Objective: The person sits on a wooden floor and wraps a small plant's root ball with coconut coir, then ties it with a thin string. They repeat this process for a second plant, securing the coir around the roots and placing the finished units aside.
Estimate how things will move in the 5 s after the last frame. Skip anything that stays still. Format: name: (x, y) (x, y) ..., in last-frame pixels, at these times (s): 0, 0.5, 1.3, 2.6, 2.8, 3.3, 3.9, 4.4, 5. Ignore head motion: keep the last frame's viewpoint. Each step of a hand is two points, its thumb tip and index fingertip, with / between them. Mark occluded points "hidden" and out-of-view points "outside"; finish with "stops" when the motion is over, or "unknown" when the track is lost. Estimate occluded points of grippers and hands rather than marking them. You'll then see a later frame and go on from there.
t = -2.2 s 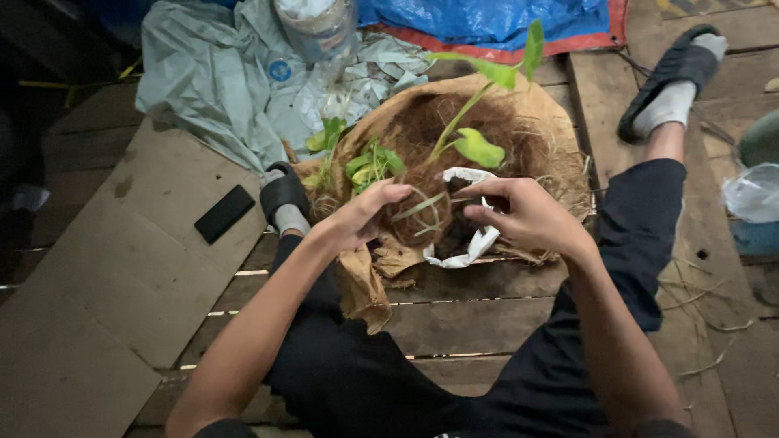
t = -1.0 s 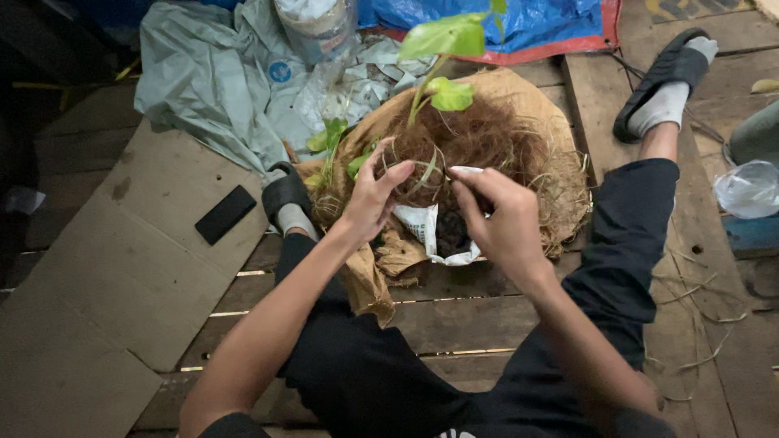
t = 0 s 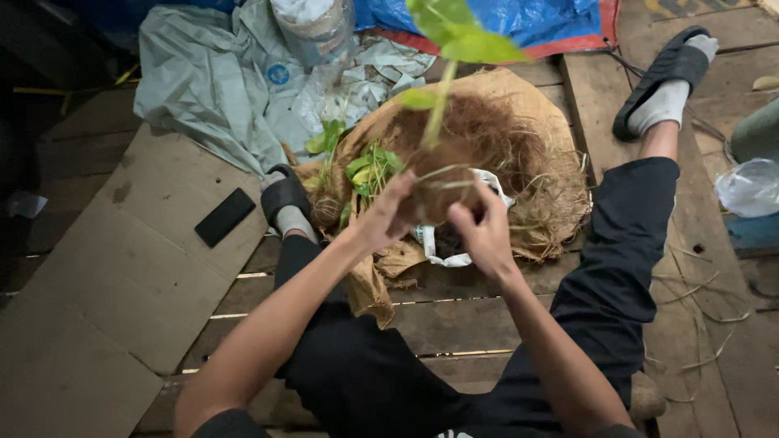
leafy plant with string-tied coir root ball: (439, 186) (403, 165) (440, 180) (441, 192) (436, 201) (422, 202) (416, 190) (435, 213) (418, 195)
left hand: (412, 173)/(434, 159) (397, 162)/(402, 151) (398, 162)/(401, 140) (418, 178)/(415, 161) (403, 176)/(421, 174) (408, 172)/(424, 182) (424, 190)/(403, 165) (427, 196)/(433, 186) (432, 197)/(403, 170)
right hand: (450, 206)/(451, 175) (444, 203)/(449, 179) (460, 186)/(448, 191) (467, 194)/(445, 218) (471, 200)/(451, 228) (456, 196)/(457, 235) (465, 192)/(442, 215) (462, 203)/(443, 219) (448, 201)/(452, 206)

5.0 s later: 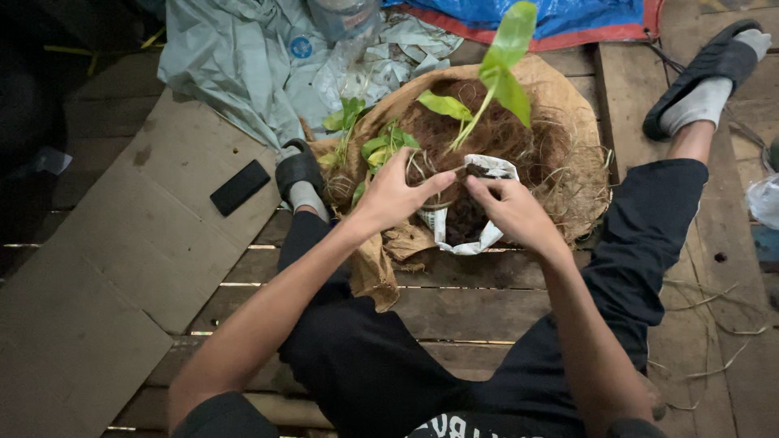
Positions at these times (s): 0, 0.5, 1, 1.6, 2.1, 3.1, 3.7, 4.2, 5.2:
leafy plant with string-tied coir root ball: (436, 178) (443, 190) (429, 176) (447, 175) (447, 178) (504, 172) (494, 170) (474, 192) (482, 205)
left hand: (451, 179)/(422, 151) (448, 206)/(448, 161) (433, 190)/(430, 148) (430, 156)/(441, 161) (449, 181)/(440, 152) (501, 182)/(473, 135) (510, 199)/(487, 140) (496, 221)/(461, 166) (470, 236)/(447, 177)
right hand: (467, 185)/(470, 191) (444, 227)/(461, 169) (466, 196)/(471, 169) (434, 208)/(478, 151) (454, 214)/(464, 167) (511, 199)/(503, 185) (511, 197)/(497, 190) (503, 212)/(496, 190) (480, 230)/(486, 202)

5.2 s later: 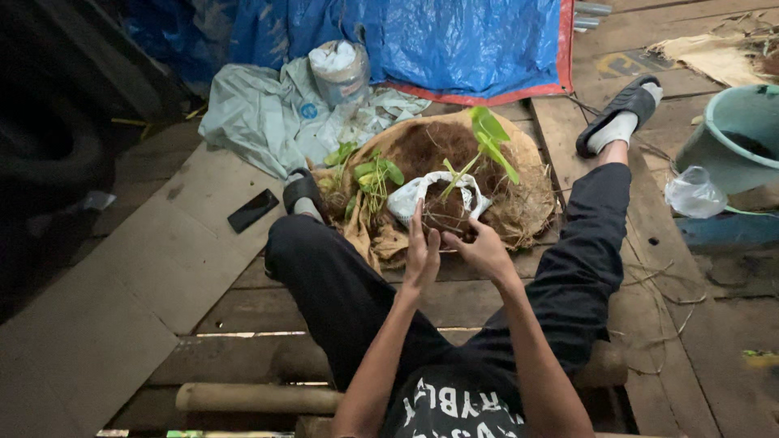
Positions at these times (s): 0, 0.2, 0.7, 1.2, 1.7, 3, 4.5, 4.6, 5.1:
leafy plant with string-tied coir root ball: (446, 215) (447, 220) (446, 234) (445, 241) (450, 223) (450, 222) (438, 235) stops
left hand: (435, 228)/(419, 198) (434, 239)/(418, 203) (420, 233)/(433, 217) (426, 239)/(439, 227) (438, 222)/(440, 205) (444, 222)/(442, 203) (406, 229)/(429, 223) (406, 230)/(424, 223) (405, 232)/(413, 223)
right hand: (446, 236)/(451, 221) (447, 239)/(452, 219) (444, 250)/(447, 228) (449, 258)/(451, 235) (449, 243)/(457, 223) (459, 229)/(462, 230) (438, 251)/(445, 233) stops

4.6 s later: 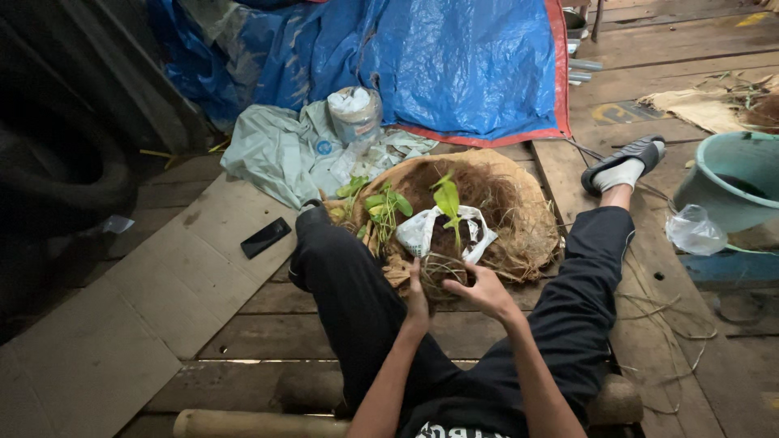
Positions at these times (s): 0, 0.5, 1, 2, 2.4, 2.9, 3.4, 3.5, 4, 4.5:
leafy plant with string-tied coir root ball: (443, 270) (440, 269) (432, 257) (457, 256) (448, 263) (438, 262) (432, 259) (432, 259) (431, 262) (445, 270)
left hand: (411, 264)/(428, 258) (410, 266)/(418, 258) (418, 261)/(413, 246) (430, 269)/(422, 242) (420, 265)/(438, 256) (417, 263)/(421, 252) (425, 263)/(415, 248) (430, 264)/(415, 248) (445, 268)/(412, 250) (454, 286)/(424, 268)
right hand: (444, 285)/(450, 268) (445, 282)/(451, 263) (450, 269)/(457, 261) (454, 279)/(459, 250) (450, 290)/(451, 265) (448, 283)/(451, 257) (450, 276)/(454, 255) (449, 275)/(453, 254) (447, 272)/(446, 262) (442, 286)/(447, 274)

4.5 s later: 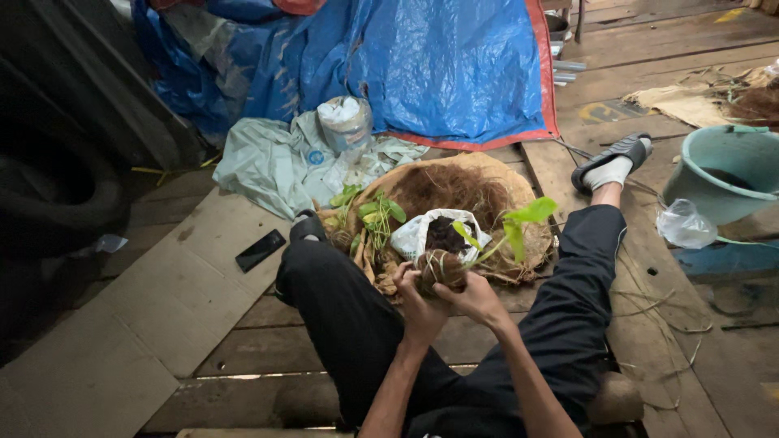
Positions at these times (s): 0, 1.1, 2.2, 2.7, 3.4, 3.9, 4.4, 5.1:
leafy plant with string-tied coir root ball: (439, 273) (423, 275) (447, 231) (448, 237) (457, 242) stops
left hand: (449, 288)/(419, 271) (399, 277)/(413, 269) (431, 227)/(437, 218) (430, 235)/(438, 223) (445, 235)/(441, 221) (448, 239)/(442, 222) (453, 243)/(444, 223) (453, 246)/(442, 225)
right hand: (438, 289)/(442, 277) (434, 292)/(435, 270) (483, 223)/(485, 222) (491, 230)/(493, 225) (484, 237)/(483, 223) (482, 237)/(481, 228) (480, 248)/(479, 238) (477, 243)/(479, 237)

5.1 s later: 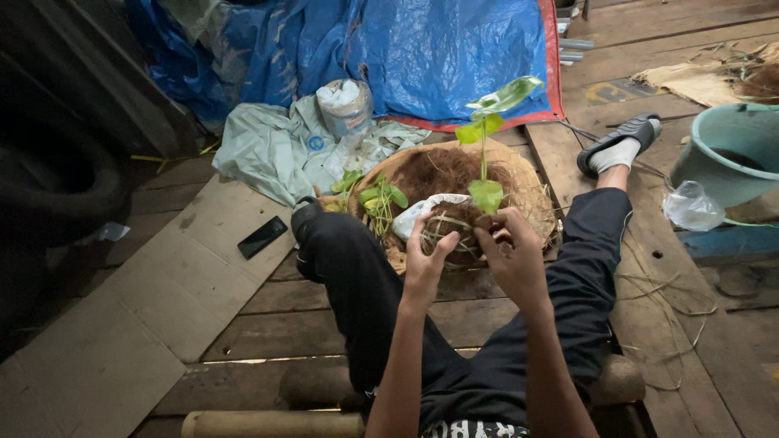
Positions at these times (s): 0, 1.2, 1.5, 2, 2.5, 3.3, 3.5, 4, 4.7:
leafy plant with string-tied coir root ball: (454, 234) (450, 234) (450, 234) (452, 232) (455, 232) (458, 234) (457, 237) (459, 237) (468, 242)
left hand: (454, 234)/(443, 213) (461, 235)/(446, 213) (464, 237)/(448, 214) (463, 234)/(440, 205) (468, 236)/(449, 209) (459, 237)/(448, 214) (460, 239)/(451, 214) (474, 245)/(455, 214) (487, 252)/(472, 219)
right hand: (478, 231)/(480, 224) (476, 232)/(478, 220) (477, 232)/(481, 222) (491, 229)/(489, 222) (489, 231)/(488, 226) (488, 227)/(486, 221) (480, 238)/(479, 224) (484, 237)/(487, 223) (492, 241)/(494, 226)

